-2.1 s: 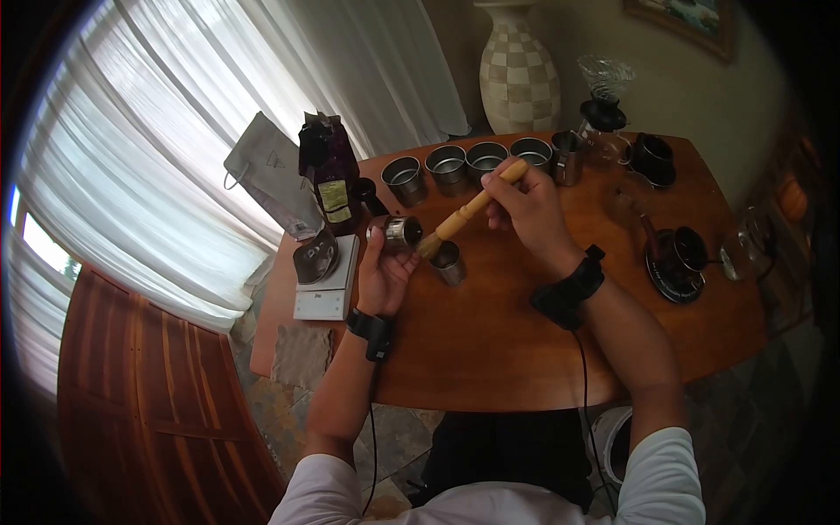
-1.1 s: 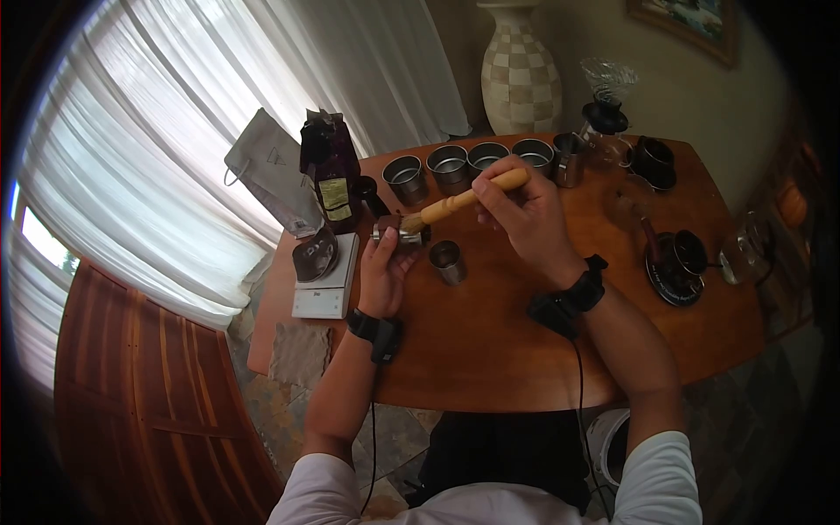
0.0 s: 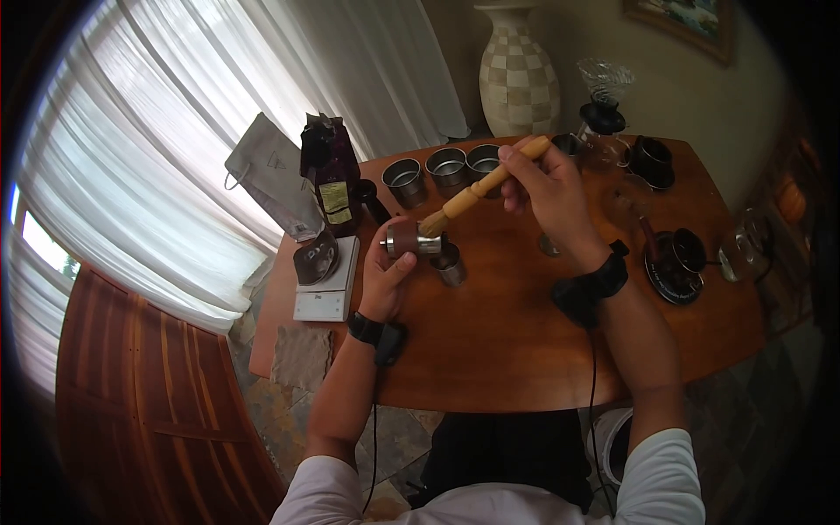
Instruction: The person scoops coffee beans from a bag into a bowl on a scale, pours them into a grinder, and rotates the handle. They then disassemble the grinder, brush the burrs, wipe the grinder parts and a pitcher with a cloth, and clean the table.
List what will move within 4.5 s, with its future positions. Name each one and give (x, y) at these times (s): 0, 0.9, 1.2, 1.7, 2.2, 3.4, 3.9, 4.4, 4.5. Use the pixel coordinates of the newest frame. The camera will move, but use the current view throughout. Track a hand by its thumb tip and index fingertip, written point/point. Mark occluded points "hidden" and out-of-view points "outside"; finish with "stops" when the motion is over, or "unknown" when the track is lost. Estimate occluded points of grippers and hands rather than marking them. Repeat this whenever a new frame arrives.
steel grinder body with brown grip: (411, 239) (398, 234) (395, 233) (395, 234) (394, 232) (385, 230) (389, 231) (395, 232) (397, 233)
wooden-handled brush: (482, 188) (480, 192) (481, 205) (470, 210) (474, 203) (502, 268) (503, 274) stops
left hand: (413, 254)/(403, 217) (375, 246)/(393, 218) (371, 243)/(393, 220) (367, 240)/(392, 218) (367, 239)/(390, 220) (360, 234)/(381, 220) (366, 233)/(385, 220) (373, 233)/(392, 223) (375, 234)/(392, 223)
right hand: (505, 148)/(503, 161) (494, 163)/(494, 173) (487, 171)/(493, 181) (487, 172)/(492, 180) (475, 189)/(482, 194) (481, 233)/(507, 244) (486, 247)/(510, 256) (444, 286)/(443, 244) (442, 287)/(443, 245)

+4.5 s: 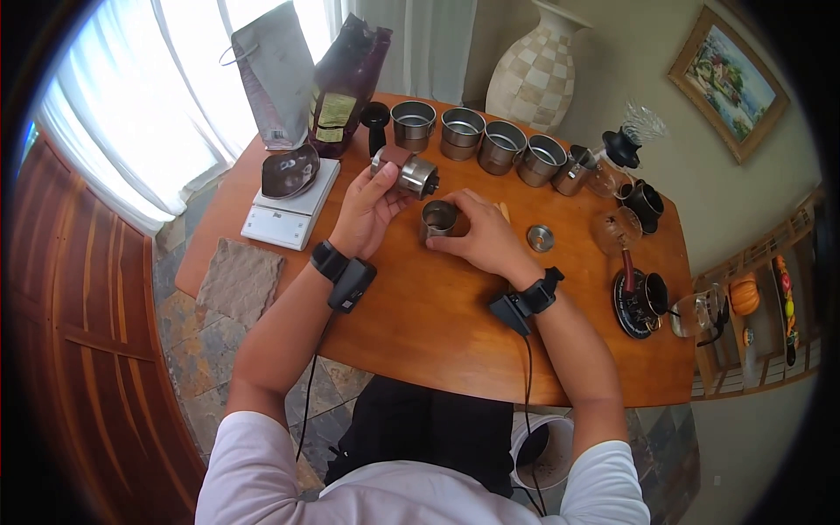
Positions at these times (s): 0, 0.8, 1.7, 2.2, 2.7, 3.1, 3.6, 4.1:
steel grinder body with brown grip: (406, 172) (412, 177) (418, 185) (416, 169) (435, 186) (458, 210) stops
steel grinder catch cup: (438, 220) (456, 206) (450, 219) (422, 215) (426, 232) (443, 251) stops
round steel grinder lid: (539, 239) (539, 239) (539, 239) (539, 239) (537, 207) (473, 169) (455, 185) (456, 189)
left hand: (385, 164)/(402, 159) (413, 182)/(413, 160) (417, 186)/(427, 172) (426, 187)/(417, 159) (444, 214)/(430, 174) (461, 246)/(452, 197) stops
right hand: (431, 245)/(444, 202) (431, 222)/(451, 186) (428, 216)/(426, 215) (499, 188)/(512, 181) (527, 231)/(540, 206) (474, 183)/(479, 154) (469, 202)/(468, 174) (458, 205)/(464, 184)

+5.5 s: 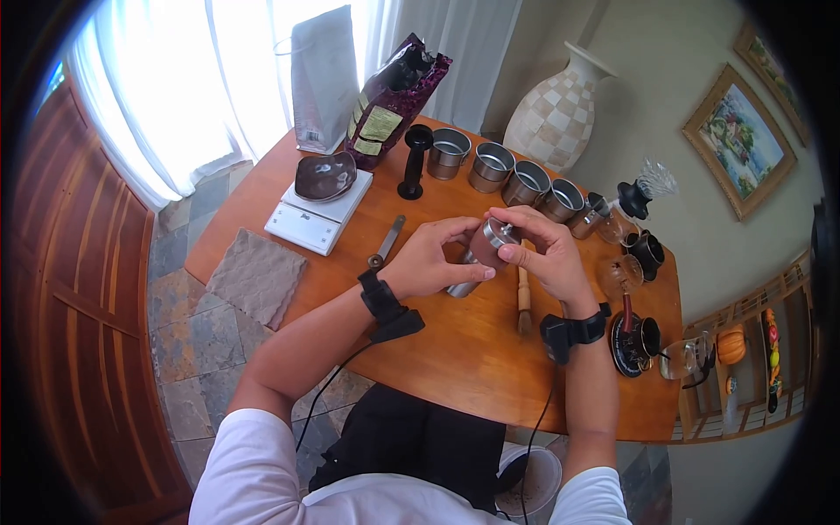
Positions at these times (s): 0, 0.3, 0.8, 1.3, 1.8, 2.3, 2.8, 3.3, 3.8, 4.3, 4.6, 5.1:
steel grinder body with brown grip: (488, 244) (455, 195) (394, 178) (388, 182) stops
steel grinder catch cup: (463, 282) (437, 231) (396, 218) (390, 215) (385, 212) stops
round steel grinder lid: (500, 232) (464, 180) (395, 164) (389, 169) stops
wooden-handled brush: (524, 287) (524, 287) (524, 287) (526, 290) (530, 299) (630, 408) (641, 407) stops
grey-brown cloth: (257, 278) (257, 278) (257, 278) (257, 278) (257, 278) (257, 278) (257, 278) (257, 278) (257, 278) (382, 357) (504, 391) (518, 373)
left hand: (489, 278)/(491, 228) (467, 230)/(451, 182) (409, 192)/(394, 143) (398, 195)/(387, 152) (411, 189)/(390, 143) (453, 195)/(442, 158) (480, 268)/(493, 259) (481, 267)/(481, 262) (280, 280)/(279, 260) (365, 398)/(398, 359) (478, 410)/(520, 397) (485, 276)/(501, 266)
right hand: (501, 252)/(492, 212) (496, 229)/(504, 198) (518, 232)/(527, 230) (508, 259)/(527, 255) (527, 281)/(541, 279) (630, 399)/(638, 403) (644, 394)/(652, 397) (650, 396)/(669, 387) (601, 407)/(611, 396) (572, 405)/(584, 391) (546, 417)/(556, 400) (510, 391)/(525, 352)

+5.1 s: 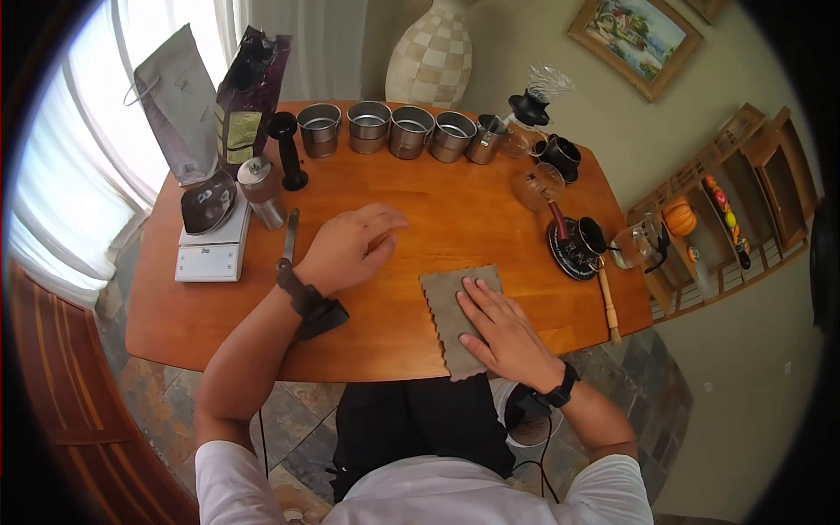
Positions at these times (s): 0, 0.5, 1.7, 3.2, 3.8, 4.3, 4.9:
grey-brown cloth: (466, 319) (451, 210) (371, 276) (527, 280) (527, 280) (512, 286) (526, 162)
steel milk pitcher: (486, 139) (486, 139) (486, 139) (487, 157) (422, 212) (420, 193) (390, 166)
left hand: (391, 237)/(403, 221) (340, 191)/(351, 178) (320, 181)/(333, 173) (371, 212)/(365, 201) (423, 263)/(417, 260) (396, 220)/(408, 242) (369, 194)/(384, 212)
right hand: (466, 340)/(464, 296) (444, 211)/(453, 184) (390, 270)/(367, 251) (502, 157)/(503, 154) (435, 236)/(438, 232) (504, 285)/(521, 247) (534, 155)/(526, 149)

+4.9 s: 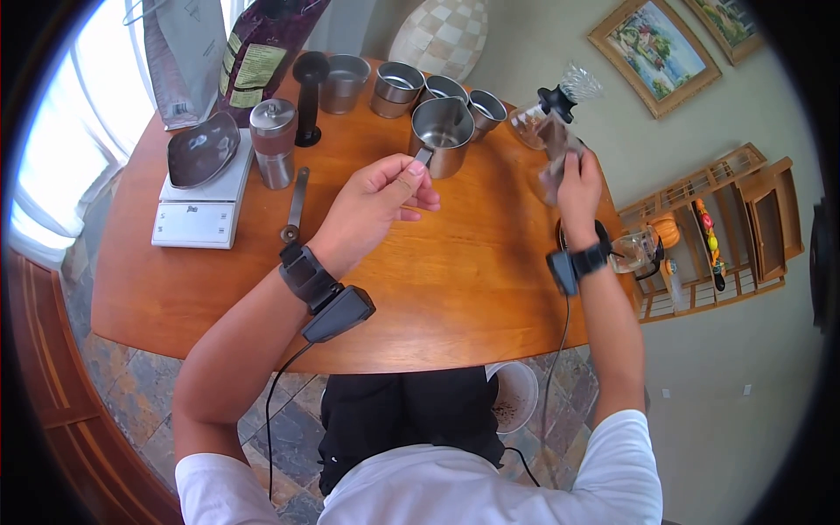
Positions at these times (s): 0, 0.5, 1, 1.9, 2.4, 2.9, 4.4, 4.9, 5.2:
grey-brown cloth: (556, 157) (510, 166) (514, 171) (529, 336) (568, 207) (501, 245) (500, 168) (475, 202) (478, 198)
steel milk pitcher: (441, 136) (442, 135) (447, 137) (457, 152) (453, 147) (456, 154) (501, 201) (480, 210) (458, 195)
left hand: (419, 163)/(429, 187) (419, 162)/(426, 185) (422, 166)/(430, 190) (422, 175)/(429, 194) (419, 172)/(425, 192) (415, 172)/(420, 190) (442, 212)/(434, 199) (456, 236)/(432, 180) (441, 219)/(421, 187)
right hand: (570, 154)/(561, 146) (503, 137)/(509, 136) (489, 145)/(496, 140) (525, 347)/(505, 325) (581, 214)/(575, 181) (499, 252)/(499, 216) (479, 201)/(485, 156) (481, 189)/(469, 184) (511, 179)/(471, 166)

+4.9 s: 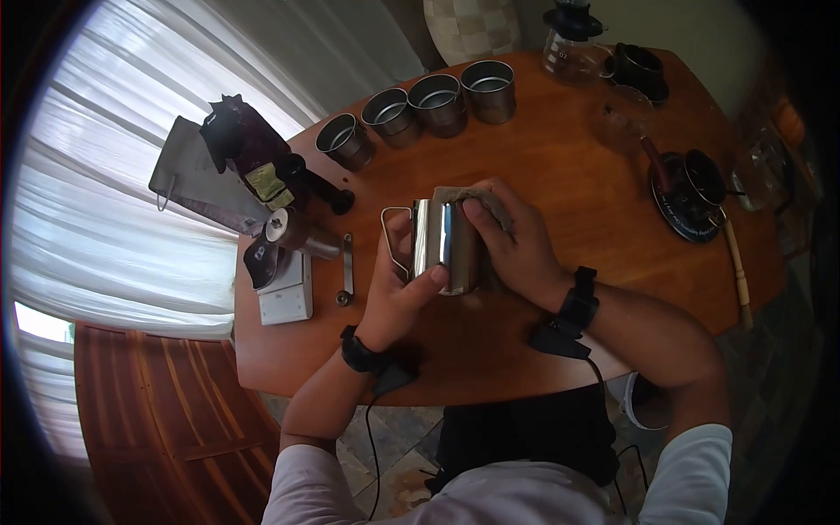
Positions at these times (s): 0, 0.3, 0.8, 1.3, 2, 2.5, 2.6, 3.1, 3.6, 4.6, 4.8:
grey-brown cloth: (478, 217) (488, 206) (431, 222) (479, 166) (460, 192) (488, 203) (469, 200) (498, 207) (515, 168) (467, 199) (498, 185)
steel milk pitcher: (442, 245) (424, 237) (432, 259) (451, 198) (432, 178) (443, 196) (435, 190) (445, 195) (471, 208) (440, 187) (455, 196)
left hand: (450, 273)/(424, 213) (438, 256)/(427, 220) (440, 263)/(438, 227) (440, 208)/(451, 190) (429, 186)/(451, 175) (426, 184)/(458, 176) (412, 182)/(453, 175) (415, 183)/(451, 181) (444, 185)/(477, 190) (433, 198)/(430, 160) (460, 217)/(449, 155)
right hand: (462, 207)/(468, 196) (503, 171)/(468, 171) (448, 243)/(439, 180) (488, 181)/(469, 156) (471, 209)/(481, 156) (475, 205)/(471, 175) (460, 227)/(476, 172) (481, 203)/(469, 175) (517, 162)/(484, 161) (466, 232)/(480, 148) (491, 196)/(472, 159)

